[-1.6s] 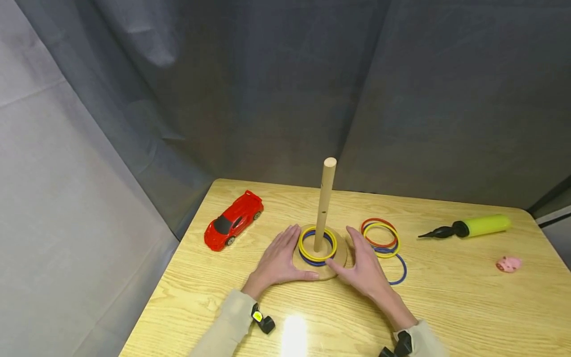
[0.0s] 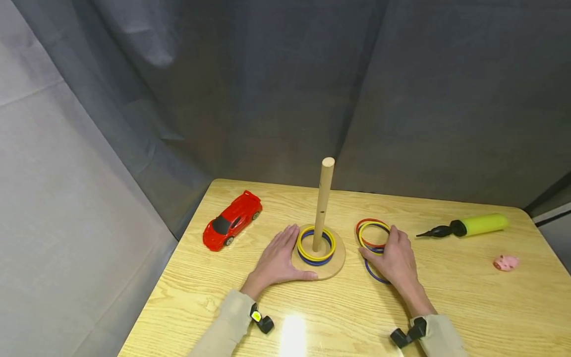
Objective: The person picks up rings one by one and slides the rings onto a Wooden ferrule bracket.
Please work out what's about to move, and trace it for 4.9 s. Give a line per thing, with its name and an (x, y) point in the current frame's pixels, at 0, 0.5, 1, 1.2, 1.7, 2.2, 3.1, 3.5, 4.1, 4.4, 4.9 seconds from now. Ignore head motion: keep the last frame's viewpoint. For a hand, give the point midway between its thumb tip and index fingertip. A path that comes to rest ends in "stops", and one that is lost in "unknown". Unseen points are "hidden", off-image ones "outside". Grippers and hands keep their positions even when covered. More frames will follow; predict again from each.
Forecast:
yellow plastic ring: (376, 238) (370, 239) (368, 234) (367, 232) (379, 205) (376, 173) (338, 173) (331, 190) (325, 219) (324, 229) (321, 237)
right hand: (384, 236) (378, 239) (375, 233) (373, 230) (382, 205) (379, 176) (342, 176) (335, 190) (330, 218) (329, 227) (326, 233)

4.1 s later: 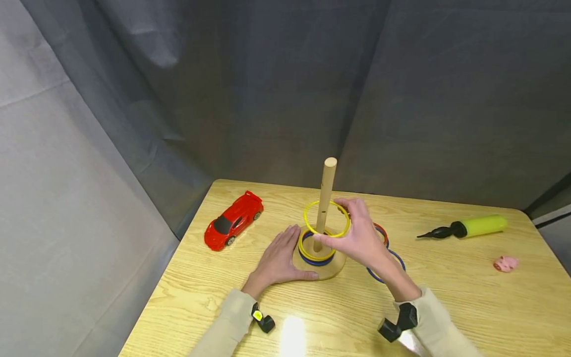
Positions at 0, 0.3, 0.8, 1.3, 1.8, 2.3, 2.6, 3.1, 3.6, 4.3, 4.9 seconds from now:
yellow plastic ring: (327, 219) (325, 229) (322, 237) (319, 240) stops
right hand: (331, 218) (331, 227) (327, 233) (325, 236) (323, 239) (333, 240) (350, 231) (373, 225) (378, 231) (375, 236) (374, 236)

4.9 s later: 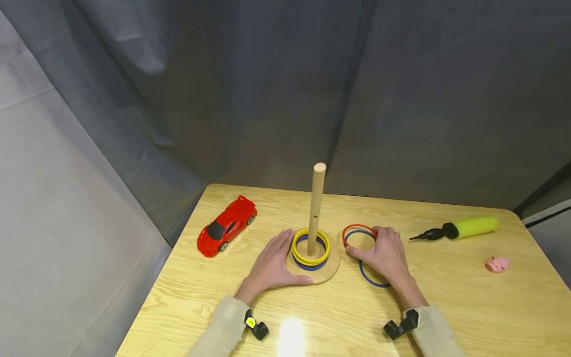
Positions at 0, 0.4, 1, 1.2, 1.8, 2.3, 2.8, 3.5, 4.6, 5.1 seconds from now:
red plastic ring: (360, 238) (358, 234) (362, 224) (367, 215) (369, 183) (348, 173) (328, 182) (315, 212) (313, 242) (313, 243)
right hand: (368, 238) (365, 234) (367, 222) (370, 215) (374, 184) (354, 177) (334, 183) (322, 212) (319, 240) (318, 242)

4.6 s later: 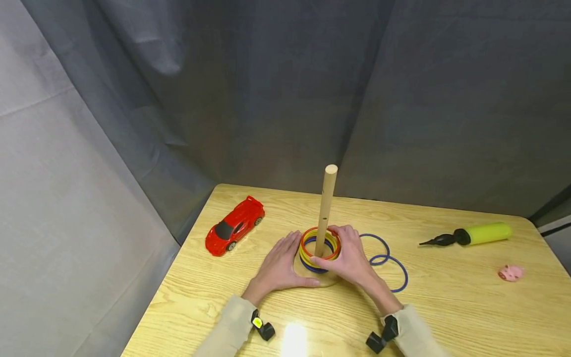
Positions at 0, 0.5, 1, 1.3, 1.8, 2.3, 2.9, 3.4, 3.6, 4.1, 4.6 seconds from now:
blue plastic ring: (372, 249) (372, 249) (372, 249) (372, 249) (372, 249) (371, 249) (371, 251) (373, 244) (373, 241) (370, 234) (375, 222)
right hand: (327, 242) (326, 244) (336, 244) (352, 244) (373, 240) (376, 245) (375, 248) (378, 242) (378, 237) (374, 232) (378, 220)

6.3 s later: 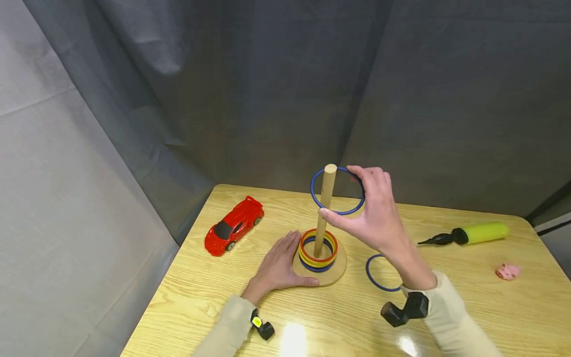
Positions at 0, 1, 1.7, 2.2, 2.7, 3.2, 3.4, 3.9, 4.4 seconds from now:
blue plastic ring: (338, 190) (323, 232) (320, 243) stops
right hand: (342, 191) (327, 231) (324, 241) (325, 240) (341, 243) (360, 250) (369, 253) (389, 265) (388, 266)

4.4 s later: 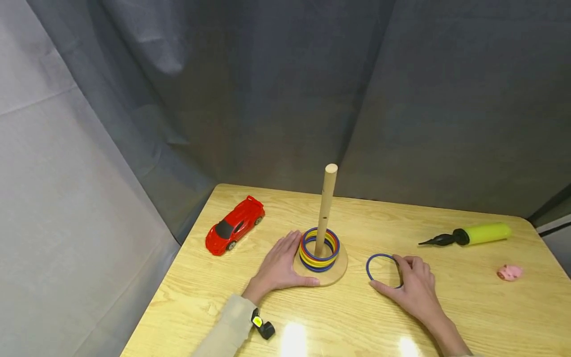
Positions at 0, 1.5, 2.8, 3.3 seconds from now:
blue plastic ring: (385, 272) (373, 270) (376, 182) (348, 175)
right hand: (389, 266) (379, 266) (377, 179) (350, 173)

